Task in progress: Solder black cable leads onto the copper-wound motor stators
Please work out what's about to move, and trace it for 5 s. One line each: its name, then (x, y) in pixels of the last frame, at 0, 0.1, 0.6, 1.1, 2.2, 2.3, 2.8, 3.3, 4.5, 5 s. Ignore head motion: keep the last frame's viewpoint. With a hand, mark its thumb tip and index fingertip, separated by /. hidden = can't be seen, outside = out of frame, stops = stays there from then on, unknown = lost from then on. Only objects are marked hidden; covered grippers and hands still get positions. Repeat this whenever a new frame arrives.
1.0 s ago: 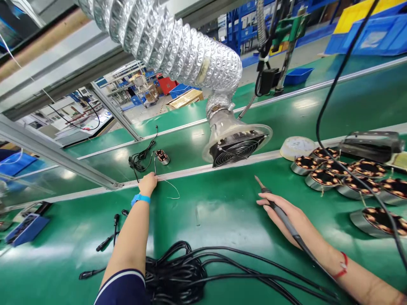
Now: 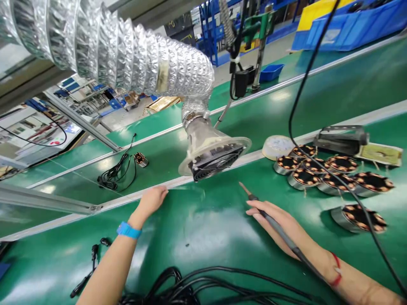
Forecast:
grey soldering iron: (270, 220) (271, 228) (276, 235) (272, 236) (342, 295) outside outside outside (277, 231) (276, 231)
thin silver solder wire: (137, 197) (141, 202) (160, 226) (155, 241) (60, 277) (66, 272) (134, 235) (148, 219) (149, 215) (157, 209)
copper-wound motor stator: (359, 219) (359, 219) (359, 219) (359, 219) (359, 219) (359, 219) (359, 219) (359, 219) (258, 230) (260, 231)
bundled black power cable: hidden hidden hidden hidden outside outside (149, 231) stops
left hand: (167, 191)/(165, 194) (182, 206)/(179, 211) (233, 209)/(226, 212) (243, 243)/(236, 238) outside outside (190, 282)/(207, 257) (232, 263)/(231, 266) (246, 235)/(242, 242) (241, 214)/(238, 217)
right hand: (255, 212)/(246, 203) (254, 216)/(243, 207) (262, 232)/(256, 217) (262, 235)/(249, 222) (297, 279)/(292, 245) (308, 286)/(303, 251) (406, 300)/(382, 267) outside (261, 241)/(256, 223) (263, 242)/(257, 224)

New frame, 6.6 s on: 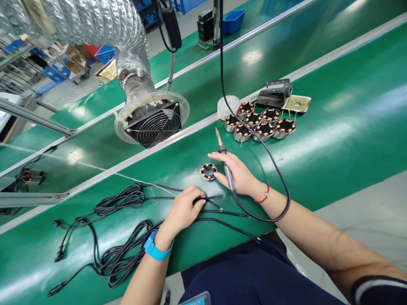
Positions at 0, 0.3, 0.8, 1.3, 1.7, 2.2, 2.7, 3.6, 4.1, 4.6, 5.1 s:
grey soldering iron: (227, 168) (226, 169) (221, 179) (218, 179) (216, 180) (222, 175) (237, 183) (235, 183) (227, 177) (210, 178) (208, 179)
thin silver solder wire: (114, 174) (113, 176) (106, 175) (106, 169) (105, 167) (108, 180) (116, 180) (122, 182) (120, 181) (115, 182) (114, 183)
copper-wound motor stator: (209, 172) (209, 172) (209, 172) (209, 172) (209, 172) (207, 173) (206, 172) (206, 172) (205, 172) (200, 171) hidden
left hand: (204, 201)/(207, 202) (206, 202)/(210, 198) (195, 195)/(197, 203) (191, 192)/(199, 194) (196, 192)/(196, 204) (195, 180)/(194, 184) (191, 177)/(193, 180) (192, 176)/(193, 178) (192, 176)/(193, 179) (191, 176)/(193, 179) (189, 177)/(188, 179)
right hand: (216, 173)/(210, 157) (216, 172)/(211, 161) (208, 187)/(202, 173) (203, 185)/(201, 171) (204, 188)/(200, 174) (209, 173)/(202, 160) (219, 179)/(219, 176) (220, 180)/(219, 177) (211, 174)/(207, 162) (200, 174)/(191, 163) (199, 179)/(192, 169)

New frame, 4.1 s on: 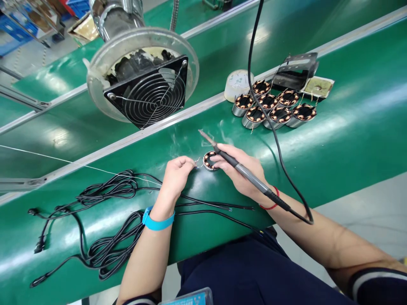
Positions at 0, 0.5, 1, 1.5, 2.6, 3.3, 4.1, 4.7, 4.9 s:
grey soldering iron: (240, 168) (217, 168) (215, 170) (221, 169) (259, 188) (256, 186) (227, 172) (224, 172) (229, 171)
thin silver solder wire: (102, 169) (95, 171) (92, 172) (95, 164) (112, 173) (112, 174) (99, 173) (102, 158) (104, 158)
left hand: (194, 164)/(195, 168) (193, 165)/(194, 168) (191, 166)/(189, 168) (194, 170)/(197, 174) (198, 169)/(196, 173) (197, 170)/(196, 171) (197, 169)/(197, 171) (200, 172)/(204, 171) (199, 172)/(203, 174)
right hand: (220, 164)/(216, 149) (204, 163)/(195, 150) (203, 169)/(197, 157) (205, 167)/(200, 153) (234, 182)/(230, 179) (230, 180)/(227, 174) (211, 167)/(205, 152) (207, 169)/(203, 153) (213, 166)/(208, 151)

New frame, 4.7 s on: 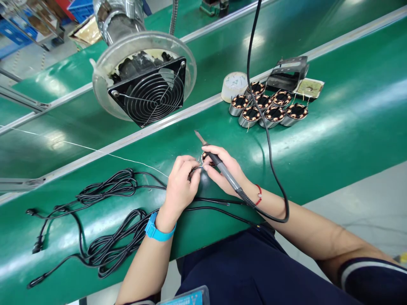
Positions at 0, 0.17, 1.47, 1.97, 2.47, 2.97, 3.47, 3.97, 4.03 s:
grey soldering iron: (221, 167) (225, 166) (261, 189) (260, 186) (250, 174) (227, 177) (207, 158) (236, 174) (237, 174)
thin silver solder wire: (105, 153) (107, 154) (125, 162) (124, 161) (118, 161) (112, 164) (101, 168) (102, 158) (103, 158)
copper-wound motor stator: (208, 158) (208, 158) (213, 157) (213, 157) (212, 158) (211, 158) (195, 152) stops
bundled black power cable: (108, 187) (109, 187) (121, 184) (120, 185) (116, 187) (113, 188) stops
left hand: (198, 168)/(202, 167) (197, 168)/(201, 170) (200, 165)/(204, 168) (200, 166)/(204, 169) (200, 165)/(204, 168) (197, 165)/(200, 168) (187, 166)/(189, 165) stops
right hand: (206, 165)/(201, 150) (211, 162)/(206, 148) (238, 182)/(236, 178) (238, 179)/(236, 172) (224, 168)/(217, 153) (214, 170)/(203, 162) (199, 155)/(190, 144) (214, 171)/(209, 166) (215, 171)/(211, 166)

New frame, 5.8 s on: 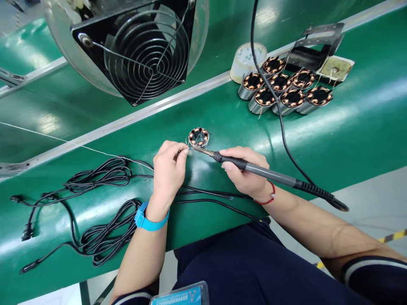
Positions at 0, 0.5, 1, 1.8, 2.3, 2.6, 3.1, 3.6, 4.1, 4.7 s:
grey soldering iron: (249, 167) (242, 161) (224, 149) (219, 154) (216, 154) (218, 152) (218, 151) (222, 150) (218, 156) (215, 148)
thin silver solder wire: (95, 150) (93, 150) (87, 149) (89, 148) (78, 172) (79, 166) (86, 167) (85, 164) (84, 161) (72, 167)
copper-wound motor stator: (198, 138) (198, 138) (197, 139) (198, 139) (198, 139) (205, 149) (206, 153) (209, 154) (208, 154) (203, 150)
left hand: (185, 150)/(190, 151) (185, 149)/(190, 150) (184, 149)/(190, 150) (185, 149)/(190, 150) (190, 154)/(187, 154) (190, 150)/(185, 157) (203, 152)/(198, 154) (200, 158)/(196, 163) (203, 155)/(198, 163) (191, 146)/(190, 154)
right hand: (224, 162)/(219, 155) (217, 158)/(212, 140) (204, 146)/(191, 133) (205, 151)/(196, 137) (205, 150)/(196, 139) (206, 148)/(198, 136) (206, 147)/(197, 137) (213, 150)/(201, 135) (208, 159)/(196, 142) (206, 148)/(196, 135)

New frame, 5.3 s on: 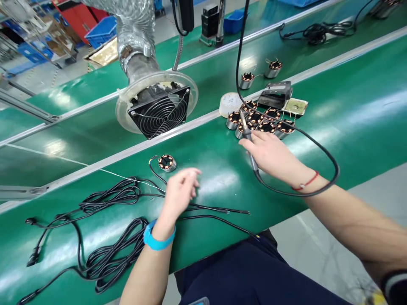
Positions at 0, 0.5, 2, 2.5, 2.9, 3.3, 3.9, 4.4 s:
grey soldering iron: (250, 146) (226, 167) (216, 170) (217, 167) (215, 171) (215, 172) (231, 167) (233, 166)
thin silver solder wire: (102, 169) (98, 181) (108, 183) (105, 191) (107, 183) (107, 186) (106, 179) (107, 180)
copper-wound motor stator: (244, 131) (218, 167) (206, 172) (208, 169) (206, 171) (205, 172) (208, 165) (209, 165)
left hand: (193, 172)/(198, 174) (199, 174)/(201, 173) (199, 170)/(197, 176) (197, 175)/(199, 177) (185, 173)/(193, 172) (193, 172)/(196, 176) (205, 186)/(205, 188) (208, 180)/(202, 181)
right hand: (249, 148)/(239, 147) (221, 164)/(214, 161) (205, 180)/(202, 166) (204, 176)/(205, 159) (205, 179)/(201, 164) (207, 178)/(200, 166) (218, 170)/(214, 158) (215, 170)/(214, 156)

